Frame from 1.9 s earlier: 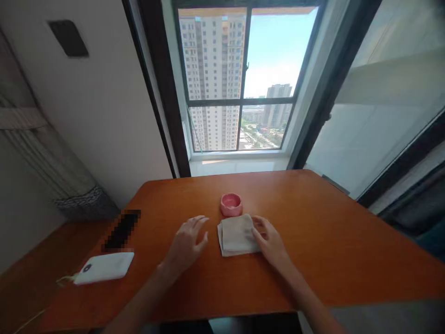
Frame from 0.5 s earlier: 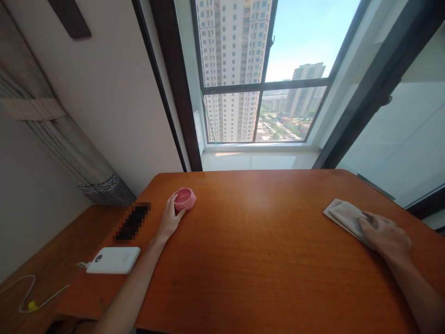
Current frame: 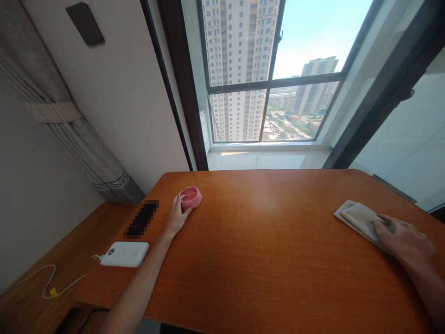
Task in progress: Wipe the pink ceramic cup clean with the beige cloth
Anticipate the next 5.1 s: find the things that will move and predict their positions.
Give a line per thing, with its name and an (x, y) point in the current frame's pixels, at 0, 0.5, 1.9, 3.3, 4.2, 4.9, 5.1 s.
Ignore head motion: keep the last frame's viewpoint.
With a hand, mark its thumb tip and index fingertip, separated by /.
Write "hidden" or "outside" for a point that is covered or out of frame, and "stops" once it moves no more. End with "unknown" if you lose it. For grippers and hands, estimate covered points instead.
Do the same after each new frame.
pink faceted ceramic cup: (191, 198) (190, 199) (249, 211) (253, 213) (253, 213) (251, 217) (251, 218)
beige cloth: (362, 222) (361, 223) (355, 220) (250, 274) (252, 302) (256, 212) (257, 213)
left hand: (193, 206)/(187, 196) (195, 207)/(176, 190) (253, 221)/(239, 195) (224, 211)/(224, 201) stops
right hand: (378, 220)/(380, 217) (376, 218)/(380, 218) (371, 219)/(371, 215) (274, 210)/(274, 199) (269, 303)/(254, 275) (251, 225)/(245, 206) (251, 221)/(247, 213)

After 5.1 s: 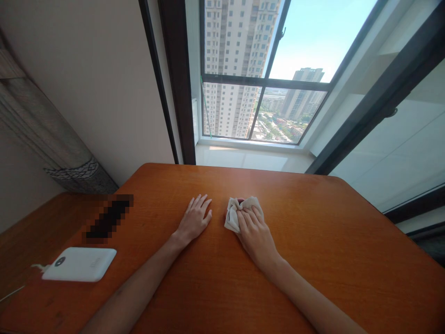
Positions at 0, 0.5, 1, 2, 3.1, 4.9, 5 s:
pink faceted ceramic cup: (236, 219) (235, 221) (237, 231) (236, 234) (241, 235) stops
beige cloth: (243, 213) (250, 218) (252, 227) (253, 232) (252, 223) (256, 229) (258, 228)
left hand: (209, 210)/(212, 201) (245, 239)/(240, 207) (245, 248)/(239, 214) (238, 224)/(240, 211) (249, 255)/(249, 224) (252, 269)/(250, 227) (254, 261)/(244, 217)
right hand: (238, 224)/(234, 215) (247, 208)/(237, 217) (254, 223)/(241, 235) (254, 229)/(246, 244) (257, 220)/(250, 237) (258, 217)/(248, 229) (260, 220)/(250, 235)

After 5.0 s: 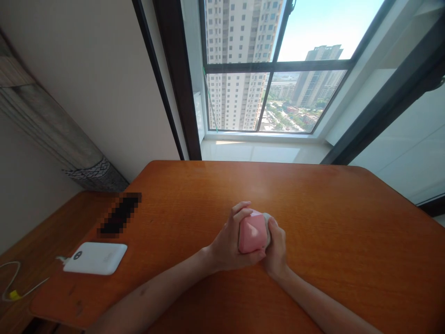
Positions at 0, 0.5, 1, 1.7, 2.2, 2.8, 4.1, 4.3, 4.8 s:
left hand: (264, 259)/(252, 214) (261, 247)/(250, 209) (262, 256)/(257, 222) (261, 256)/(256, 220) (262, 267)/(259, 222) (259, 251)/(250, 213) (263, 260)/(251, 217) (260, 256)/(250, 215) (264, 264)/(254, 220)
right hand: (269, 216)/(259, 232) (270, 218)/(261, 237) (269, 217)/(259, 233) (268, 216)/(258, 231) (265, 210)/(253, 221) (269, 222)/(261, 240) (268, 218)/(262, 236) (268, 220)/(261, 238) (271, 221)/(263, 240)

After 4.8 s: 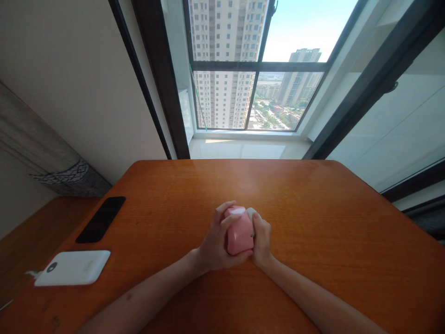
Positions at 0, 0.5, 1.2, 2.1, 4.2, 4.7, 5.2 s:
left hand: (249, 256)/(239, 215) (250, 260)/(239, 211) (251, 250)/(238, 210) (245, 253)/(233, 210) (243, 248)/(235, 209) (235, 253)/(239, 216) (236, 256)/(237, 213)
right hand: (255, 215)/(249, 233) (254, 205)/(245, 220) (255, 212)/(250, 231) stops

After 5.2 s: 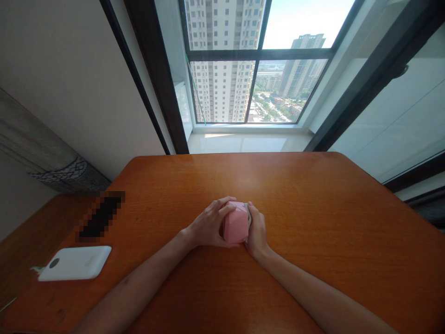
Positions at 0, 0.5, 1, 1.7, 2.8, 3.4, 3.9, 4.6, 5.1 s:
left hand: (236, 249)/(236, 207) (229, 257)/(232, 201) (231, 254)/(235, 205) (231, 248)/(236, 211) (236, 252)/(235, 203) (235, 249)/(238, 206) (234, 253)/(236, 204) (236, 257)/(238, 205) (240, 224)/(235, 202)

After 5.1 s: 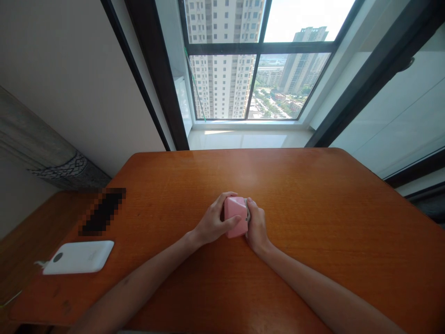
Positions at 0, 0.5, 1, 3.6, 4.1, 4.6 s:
left hand: (241, 219)/(236, 197) (244, 233)/(243, 204) (240, 236)/(244, 212) unknown

